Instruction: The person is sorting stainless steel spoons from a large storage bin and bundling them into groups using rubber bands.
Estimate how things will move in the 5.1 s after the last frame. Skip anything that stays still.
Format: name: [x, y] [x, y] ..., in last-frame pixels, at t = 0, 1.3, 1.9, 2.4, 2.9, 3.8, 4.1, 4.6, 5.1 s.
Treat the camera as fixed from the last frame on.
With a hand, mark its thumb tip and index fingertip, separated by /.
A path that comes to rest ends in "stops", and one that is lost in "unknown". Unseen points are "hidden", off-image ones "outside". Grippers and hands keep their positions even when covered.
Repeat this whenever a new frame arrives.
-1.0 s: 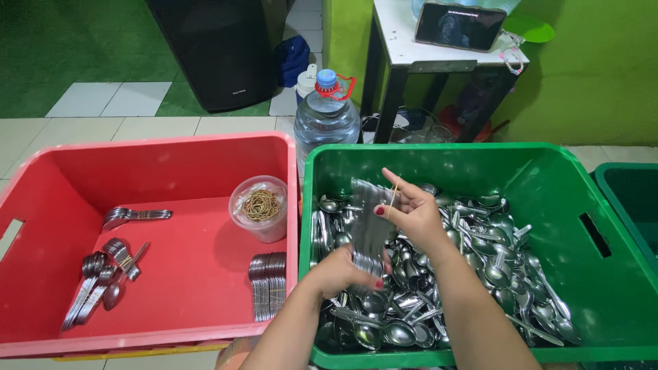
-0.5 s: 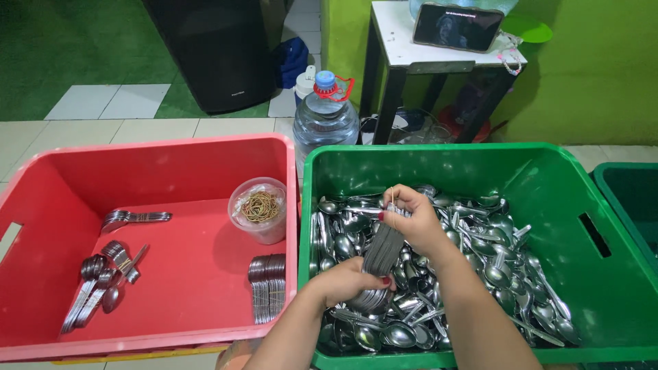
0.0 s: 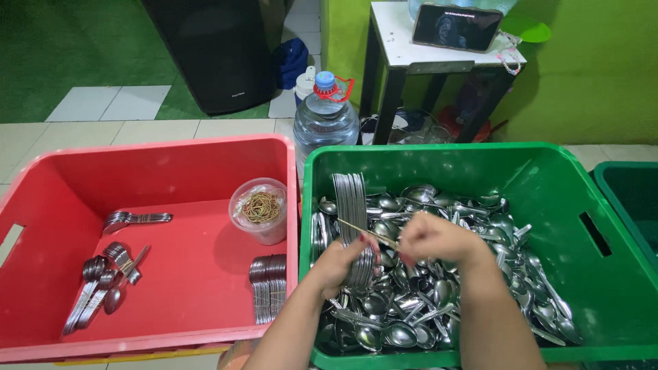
stack of steel spoons: [355, 231] [360, 235] [392, 264] [376, 261] [389, 267] [335, 214] [263, 213] [214, 274] [238, 310]
tan rubber band: [367, 232] [398, 225] [392, 243] [389, 227] [397, 254] [334, 209] [268, 205] [222, 275] [241, 313]
left hand: [364, 235]/[374, 248] [358, 225]/[382, 251] [395, 272]/[394, 292] [382, 255]/[387, 286] [390, 279]/[389, 301] [339, 255]/[347, 233] [244, 264]/[248, 227] [207, 276]/[210, 268] [231, 305]/[229, 303]
right hand: [411, 258]/[410, 265] [406, 238]/[388, 182] [397, 203]/[376, 225] [421, 217]/[382, 208] [429, 183]/[392, 234] [385, 222]/[363, 205] [388, 209]/[374, 198] [381, 215]/[372, 206] [381, 219]/[373, 209]

